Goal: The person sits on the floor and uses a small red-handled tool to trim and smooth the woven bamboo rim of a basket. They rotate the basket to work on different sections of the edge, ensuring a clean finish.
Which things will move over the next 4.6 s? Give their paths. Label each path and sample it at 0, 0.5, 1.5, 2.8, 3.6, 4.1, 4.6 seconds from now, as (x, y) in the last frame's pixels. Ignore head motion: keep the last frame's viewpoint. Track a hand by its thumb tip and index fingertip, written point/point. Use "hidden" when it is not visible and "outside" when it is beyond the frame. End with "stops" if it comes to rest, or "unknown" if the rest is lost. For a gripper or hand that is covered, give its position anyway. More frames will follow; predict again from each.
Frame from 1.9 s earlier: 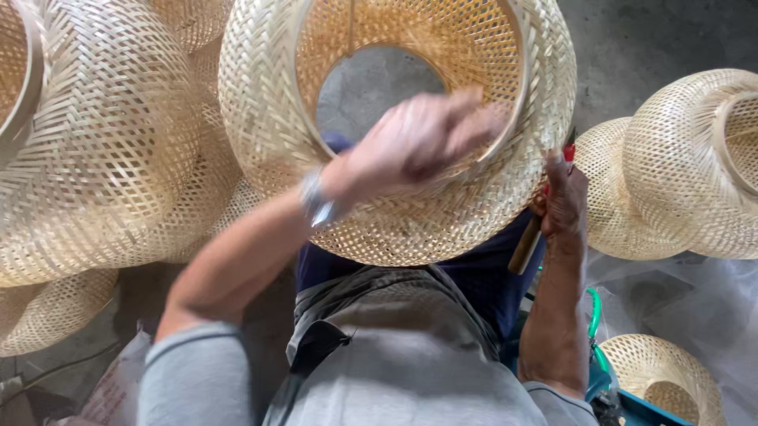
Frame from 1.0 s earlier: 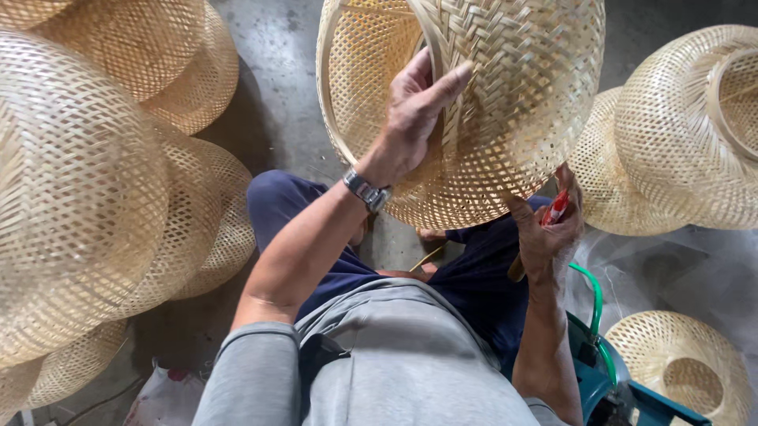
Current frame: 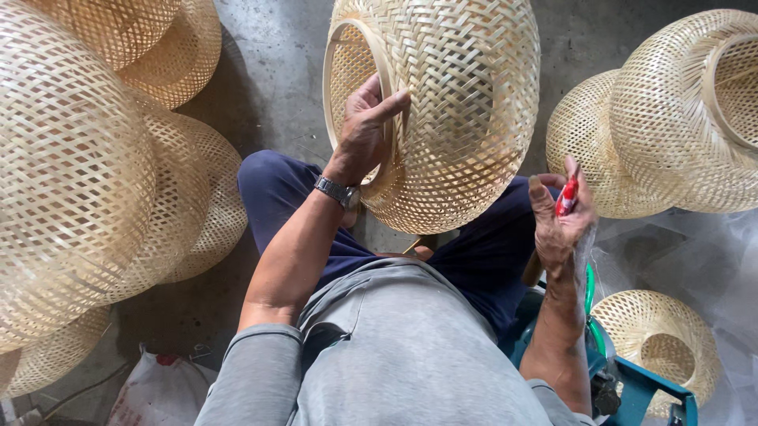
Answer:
woven bamboo basket: (436, 104) (425, 106) (418, 126) (422, 118) (423, 117) (423, 114) (422, 103)
red-handled trimming tool: (567, 195) (549, 177) (524, 140) (506, 141) (482, 118) (499, 117) (576, 96)
left hand: (403, 93)/(409, 67) (398, 118)/(403, 87) (352, 79)/(395, 93) (404, 98)/(414, 85) (409, 87)/(417, 82) (410, 88)/(420, 81) (390, 83)/(411, 78)
right hand: (534, 185)/(569, 157) (549, 149)/(546, 130) (480, 149)/(519, 104) (489, 151)/(518, 101) (478, 132)/(474, 84) (470, 133)/(458, 96) (562, 92)/(553, 111)

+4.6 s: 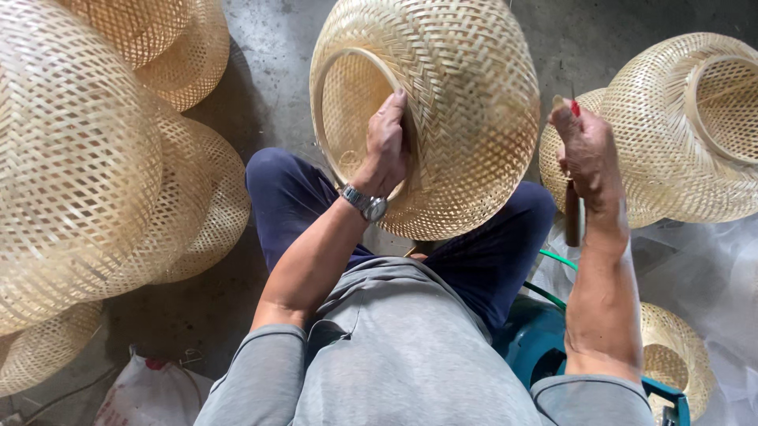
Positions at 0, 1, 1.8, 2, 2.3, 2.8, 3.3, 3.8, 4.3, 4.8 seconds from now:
woven bamboo basket: (426, 112) (424, 127) (415, 139) (415, 139) (415, 139) (418, 135) (419, 130) (421, 133) (421, 135) (411, 126)
red-handled trimming tool: (574, 110) (518, 203) (510, 189) (513, 195) (522, 200) (507, 174) (477, 154) (489, 149) (571, 138) (523, 163)
left hand: (396, 92)/(417, 89) (371, 71)/(402, 79) (374, 108)/(398, 110) (368, 105)/(400, 114) (361, 90)/(389, 107) (395, 98)/(398, 108) (403, 102)/(414, 105) (406, 104)/(414, 108) (381, 87)/(399, 95) (372, 82)/(388, 91)
right hand: (562, 106)/(552, 124) (487, 204)/(498, 182) (472, 194)/(515, 159) (473, 203)/(515, 165) (490, 198)/(523, 172) (498, 178)/(507, 152) (462, 163)/(485, 115) (467, 163)/(466, 126) (558, 137)/(587, 107) (511, 161)/(532, 135)

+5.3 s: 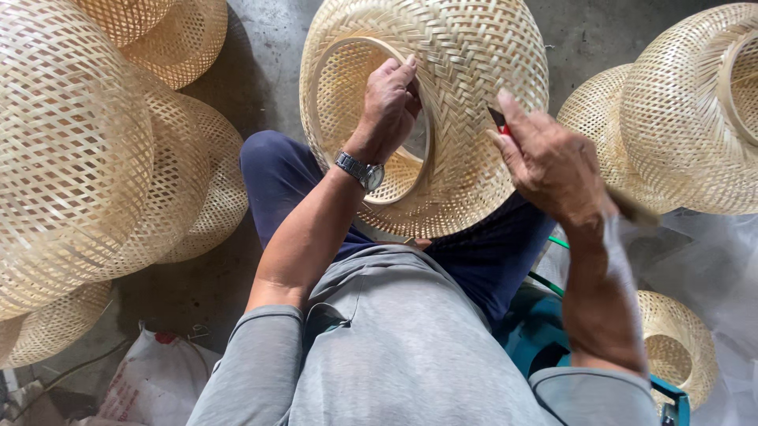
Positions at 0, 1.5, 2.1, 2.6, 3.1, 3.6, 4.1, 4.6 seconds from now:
woven bamboo basket: (429, 109) (446, 112) (443, 111) (427, 76) (427, 80) (423, 81) (437, 83) (450, 94)
red-handled trimming tool: (505, 129) (512, 120) (529, 118) (520, 123) (517, 109) (511, 105) (513, 109) (705, 53)
left hand: (409, 54)/(413, 67) (436, 60)/(449, 70) (438, 57)/(444, 68) (442, 67)/(447, 61) (446, 76)/(450, 59) (451, 76)/(455, 61) (444, 64)/(446, 71) (432, 42)/(444, 45)
right hand: (492, 141)/(501, 93) (508, 137)/(498, 88) (517, 128)/(522, 73) (509, 127)/(541, 84) (503, 108)/(545, 71) (501, 104)/(530, 69) (506, 124)/(520, 80) (697, 50)/(727, 6)

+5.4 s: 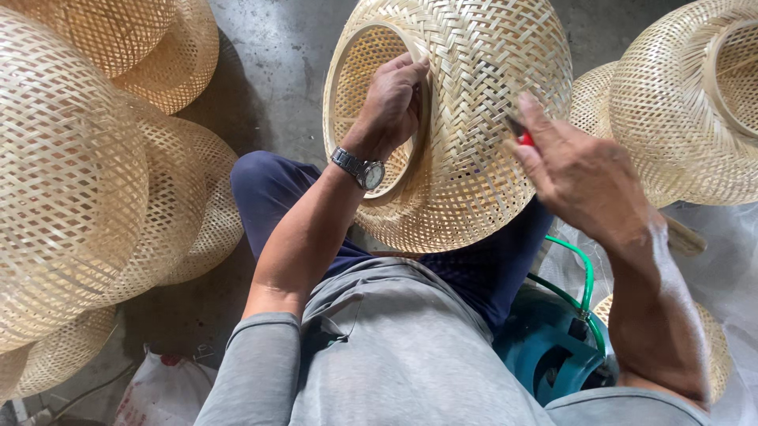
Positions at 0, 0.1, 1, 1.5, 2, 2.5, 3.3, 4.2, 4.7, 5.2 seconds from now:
woven bamboo basket: (448, 118) (448, 118) (434, 117) (448, 107) (423, 118) (438, 123) (434, 119) (428, 116) stops
red-handled trimming tool: (523, 137) (508, 142) (529, 110) (567, 132) (540, 138) (509, 144) (487, 125) (505, 120) (492, 126) (506, 126)
left hand: (422, 58)/(432, 62) (424, 58)/(434, 63) (436, 72)/(434, 85) (436, 94)/(430, 67) (402, 84)/(411, 78) (393, 88)/(410, 83) (391, 84)/(405, 79) (394, 84)/(408, 80) (400, 86)/(410, 75) (392, 87)/(403, 81)
right hand: (512, 151)/(522, 96) (494, 161)/(511, 97) (512, 118)/(538, 69) (547, 138)/(547, 116) (527, 158)/(534, 141) (494, 157)/(514, 104) (478, 138)/(481, 88) (503, 136)/(498, 93) (486, 140)/(479, 94) (502, 131)/(486, 95)

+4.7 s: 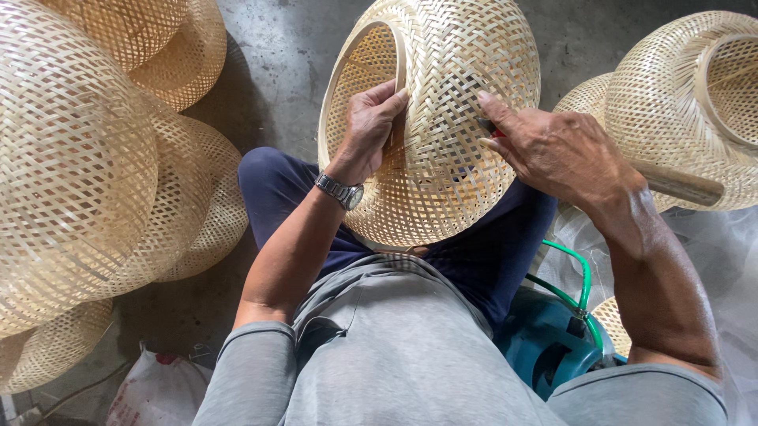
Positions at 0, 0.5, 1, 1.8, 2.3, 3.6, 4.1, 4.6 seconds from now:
woven bamboo basket: (431, 121) (426, 121) (427, 121) (424, 119) (420, 106) (406, 121) (409, 118) (418, 122)
red-handled trimming tool: (495, 131) (509, 132) (495, 131) (508, 138) (521, 127) (533, 183) (518, 175) (510, 157)
left hand: (405, 91)/(415, 80) (397, 92)/(408, 86) (400, 90)/(410, 81) (403, 94)/(412, 81) (383, 94)/(387, 76) (360, 85)/(375, 87) (378, 80)/(390, 84) (386, 86)/(410, 88)
right hand: (489, 145)/(482, 100) (505, 136)/(489, 101) (485, 144)/(490, 89) (493, 151)/(479, 116) (503, 136)/(499, 121) (503, 174)/(533, 154) (492, 167)/(534, 133) (469, 167)/(521, 121)

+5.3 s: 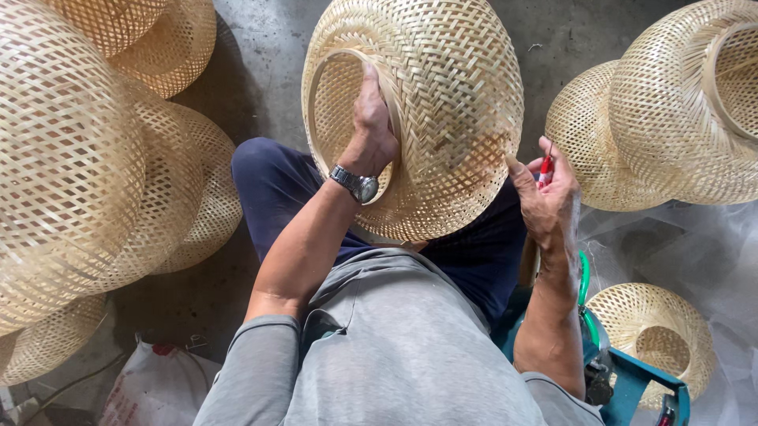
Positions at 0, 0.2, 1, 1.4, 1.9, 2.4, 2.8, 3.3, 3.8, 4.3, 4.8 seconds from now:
red-handled trimming tool: (546, 169) (541, 173) (480, 148) (474, 149) (501, 145) (491, 153) (488, 143) (493, 142) (490, 142) (519, 124) (510, 107)
left hand: (365, 70)/(401, 69) (371, 65)/(401, 77) (406, 88)/(413, 87) (407, 90)/(415, 88) (409, 96)/(415, 93) (409, 96)/(418, 91) (414, 98)/(419, 95) (422, 99)/(422, 90) (423, 97)/(419, 94) (412, 93)/(412, 89) (412, 96)/(413, 89)
right hand: (506, 164)/(541, 140) (503, 170)/(535, 143) (465, 160)/(490, 103) (464, 153)/(469, 108) (492, 135)/(495, 100) (480, 166)/(486, 111) (478, 149)/(499, 97) (483, 146)/(498, 100) (475, 142)/(483, 104) (509, 125)/(530, 81) (499, 110)/(522, 70)

